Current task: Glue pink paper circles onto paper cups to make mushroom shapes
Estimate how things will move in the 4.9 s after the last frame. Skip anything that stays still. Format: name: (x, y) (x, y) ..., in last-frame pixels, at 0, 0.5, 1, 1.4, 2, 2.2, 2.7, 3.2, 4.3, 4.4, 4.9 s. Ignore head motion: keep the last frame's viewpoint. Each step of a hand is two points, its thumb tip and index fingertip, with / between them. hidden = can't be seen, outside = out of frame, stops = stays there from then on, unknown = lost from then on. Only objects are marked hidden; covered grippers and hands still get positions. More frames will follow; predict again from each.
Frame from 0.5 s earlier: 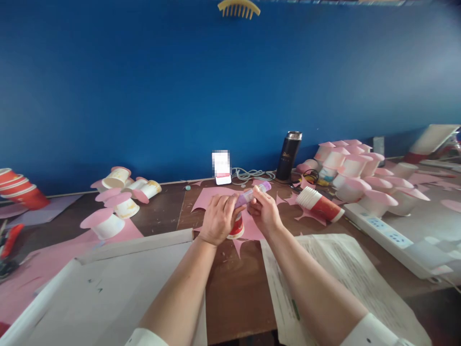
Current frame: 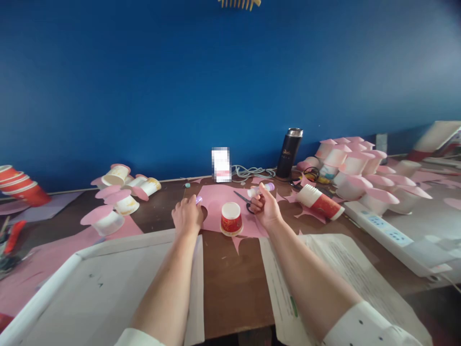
purple and white glue stick: (257, 190) (260, 190) (251, 193) (250, 193) (250, 193) (252, 192) (249, 192) (251, 194) (251, 193) (247, 193) (248, 189)
purple glue stick cap: (200, 200) (190, 207) stops
left hand: (200, 202)/(198, 198) (226, 209)/(213, 182) (238, 226)/(233, 209) stops

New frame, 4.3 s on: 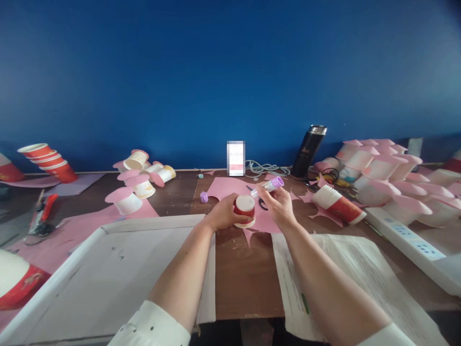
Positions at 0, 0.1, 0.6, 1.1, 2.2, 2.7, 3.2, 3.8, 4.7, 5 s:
purple and white glue stick: (268, 187) (264, 187) (265, 183) (262, 184) (249, 185) (246, 187) (246, 190) (250, 188) (263, 184) (263, 183)
left hand: (253, 219)/(244, 203) (253, 219)/(245, 202) (252, 219)/(246, 201) (254, 219)/(246, 202) (252, 219)/(244, 203) (250, 220)/(246, 203) (251, 219)/(246, 203) (252, 219)/(246, 204) (250, 218)/(242, 197) (246, 200)/(239, 181)
right hand: (259, 188)/(258, 191) (257, 188)/(256, 191) (261, 183)/(257, 178) (260, 184)/(256, 185) (247, 191)/(244, 182) (245, 194)/(242, 184) (244, 197)/(243, 185) (247, 194)/(245, 184) (266, 180)/(263, 184) (266, 182)/(258, 183)

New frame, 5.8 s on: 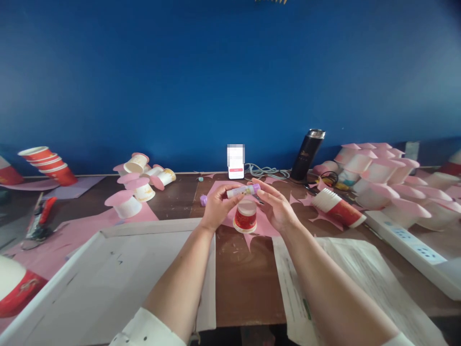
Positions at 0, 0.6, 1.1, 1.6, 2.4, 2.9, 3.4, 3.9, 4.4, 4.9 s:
purple and white glue stick: (243, 190) (243, 192) (243, 191) (243, 192) (265, 189) (248, 199) (249, 196) (250, 195) (251, 192) (248, 196)
left hand: (243, 196)/(241, 187) (243, 198)/(241, 189) (243, 197)/(241, 188) (243, 196)/(241, 189) (251, 229)/(249, 198) (252, 229)/(252, 216) stops
right hand: (259, 190)/(254, 179) (258, 191)/(256, 186) (257, 190)/(252, 181) (257, 190)/(253, 186) (267, 185)/(261, 181) (247, 205)/(241, 195) (244, 202)/(241, 195) (247, 199)/(246, 188) (248, 199)/(245, 190) (246, 201)/(242, 192)

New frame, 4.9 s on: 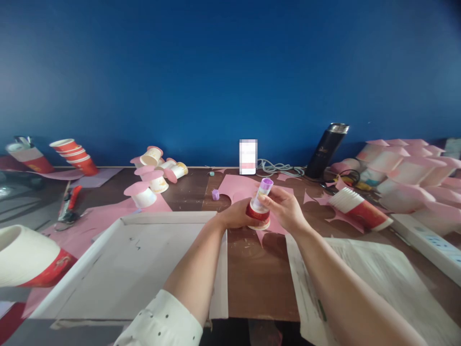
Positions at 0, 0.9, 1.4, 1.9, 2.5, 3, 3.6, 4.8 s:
purple and white glue stick: (263, 191) (269, 187) (262, 190) (262, 192) (269, 186) (269, 186) (264, 190) (272, 184)
right hand: (260, 197)/(256, 187) (266, 191)/(262, 187) (260, 195)/(257, 189) (259, 197)/(255, 189) (266, 193)/(262, 190) (265, 191)/(264, 183) (262, 192)/(259, 193) (268, 190)/(268, 186)

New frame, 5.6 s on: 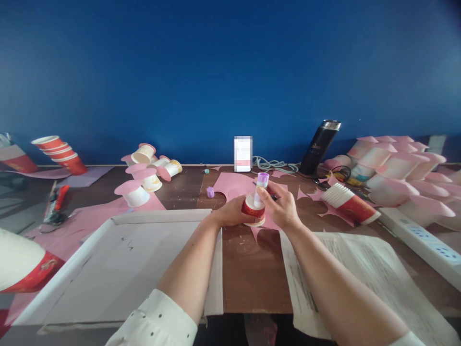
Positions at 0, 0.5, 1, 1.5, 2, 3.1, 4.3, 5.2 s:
purple and white glue stick: (261, 186) (265, 183) (259, 186) (262, 184) (259, 186) (283, 177) (266, 181) (263, 183)
purple glue stick cap: (210, 192) (210, 192) (210, 192) (210, 192) (210, 192) (210, 192) (240, 181) (241, 183)
left hand: (263, 221)/(262, 207) (262, 221)/(261, 205) (261, 221)/(260, 207) (262, 220)/(261, 207) (262, 220)/(260, 206) (259, 222)/(259, 196) (241, 184)/(238, 177) (243, 186)/(240, 179)
right hand: (260, 189)/(256, 188) (260, 187)/(260, 180) (255, 191)/(253, 187) (259, 190)/(259, 186) (257, 191)/(256, 186) (287, 172)/(283, 179) (268, 181)/(269, 177) (264, 186)/(264, 177)

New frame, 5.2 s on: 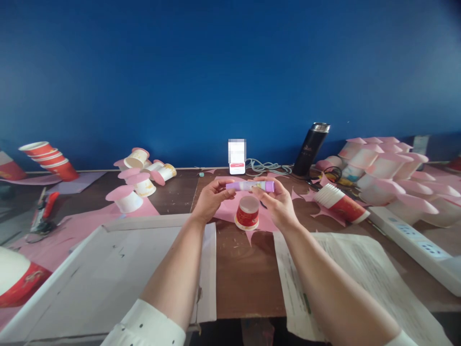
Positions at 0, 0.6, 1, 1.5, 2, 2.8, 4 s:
purple and white glue stick: (255, 185) (253, 186) (253, 186) (286, 180) (275, 178) (259, 176) (259, 176)
purple glue stick cap: (233, 186) (232, 186) (232, 185) (273, 175) hidden hidden hidden
pink paper circle: hidden hidden hidden hidden (229, 197) (228, 196) (228, 175)
left hand: (235, 189)/(233, 182) (236, 189)/(234, 182) (236, 189)/(236, 181) (201, 181)/(202, 177) (225, 195)/(224, 190) (232, 200)/(225, 187) (231, 185)/(230, 183)
right hand: (256, 189)/(256, 180) (254, 188)/(254, 181) (252, 188)/(253, 182) (283, 178)/(289, 177) unknown

